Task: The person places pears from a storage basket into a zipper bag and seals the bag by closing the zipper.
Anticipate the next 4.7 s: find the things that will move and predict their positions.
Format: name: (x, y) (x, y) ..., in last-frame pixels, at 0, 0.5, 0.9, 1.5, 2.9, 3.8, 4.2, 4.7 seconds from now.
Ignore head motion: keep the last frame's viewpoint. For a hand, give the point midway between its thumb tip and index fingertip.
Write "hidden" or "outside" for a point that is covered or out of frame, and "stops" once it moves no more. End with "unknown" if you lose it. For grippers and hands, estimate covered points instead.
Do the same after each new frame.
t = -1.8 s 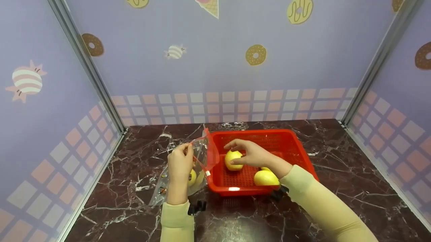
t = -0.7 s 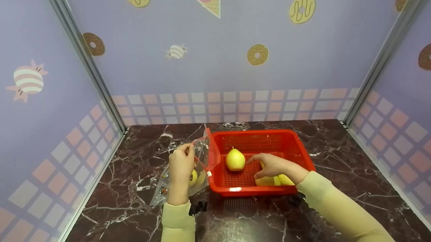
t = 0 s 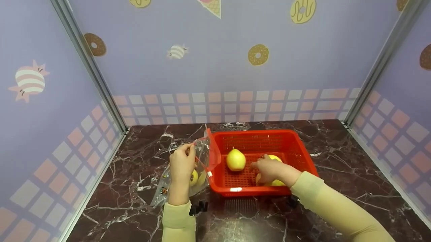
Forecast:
yellow pear: (267, 179) (266, 179) (265, 180) (263, 178) (258, 172) (246, 160) (237, 153) (227, 149)
right hand: (253, 174) (255, 178) (254, 178) (254, 178) (247, 169) (236, 152) (230, 144) (221, 138)

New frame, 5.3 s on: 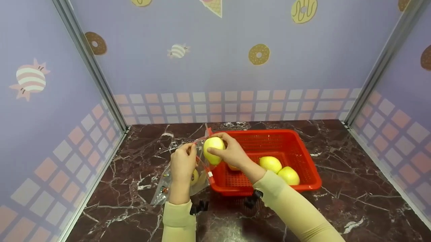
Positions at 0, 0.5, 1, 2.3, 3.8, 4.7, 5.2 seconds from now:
yellow pear: (214, 151) (210, 154) (199, 166) stops
right hand: (207, 141) (204, 143) (204, 140) (211, 144) (236, 152) (255, 159) (267, 165)

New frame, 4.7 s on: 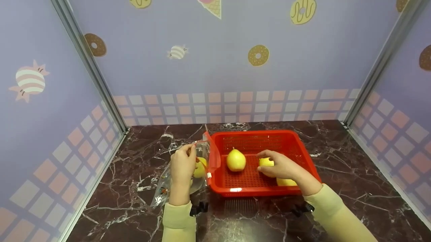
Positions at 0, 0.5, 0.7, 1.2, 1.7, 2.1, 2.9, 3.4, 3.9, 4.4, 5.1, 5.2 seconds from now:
yellow pear: (288, 180) (288, 180) (288, 180) (288, 178) (286, 178) (286, 178) (288, 176) (289, 174) (287, 169) (278, 164) (259, 156) (255, 155)
right hand: (255, 160) (267, 166) (270, 169) (278, 173) (278, 178) (276, 179) (279, 176) (278, 172) (276, 166) (268, 160) (250, 150) (247, 148)

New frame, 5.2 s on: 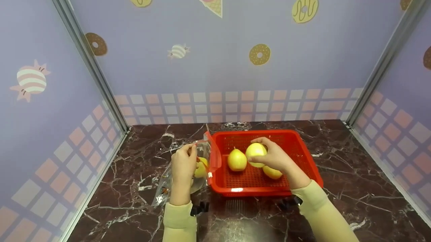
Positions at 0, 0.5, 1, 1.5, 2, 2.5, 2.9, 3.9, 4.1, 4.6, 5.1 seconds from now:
yellow pear: (257, 155) (245, 151) (232, 148) (219, 149) (212, 155) (210, 157) (196, 179) stops
right hand: (248, 148) (236, 143) (224, 140) (212, 140) (204, 147) (202, 150) (202, 150) (206, 149) (208, 149) (214, 148) (220, 149)

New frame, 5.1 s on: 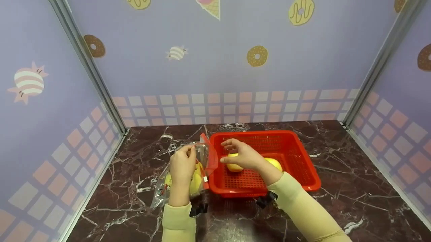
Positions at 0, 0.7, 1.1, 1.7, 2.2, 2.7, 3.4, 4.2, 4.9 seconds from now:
yellow pear: (272, 167) (272, 167) (272, 167) (272, 167) (272, 167) (271, 168) (271, 167) (265, 161) (257, 154)
right hand: (218, 150) (229, 155) (238, 159) (250, 165) (254, 167) (258, 170) (261, 169) (253, 160) (246, 152)

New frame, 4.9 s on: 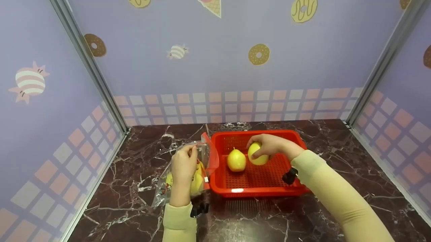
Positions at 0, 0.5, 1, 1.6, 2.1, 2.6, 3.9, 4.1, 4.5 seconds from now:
yellow pear: (259, 154) (253, 151) (243, 149) (231, 149) (221, 151) (212, 155) (201, 162) stops
right hand: (247, 151) (241, 147) (233, 143) (223, 141) (214, 142) (203, 146) (202, 145) (204, 145) (206, 143)

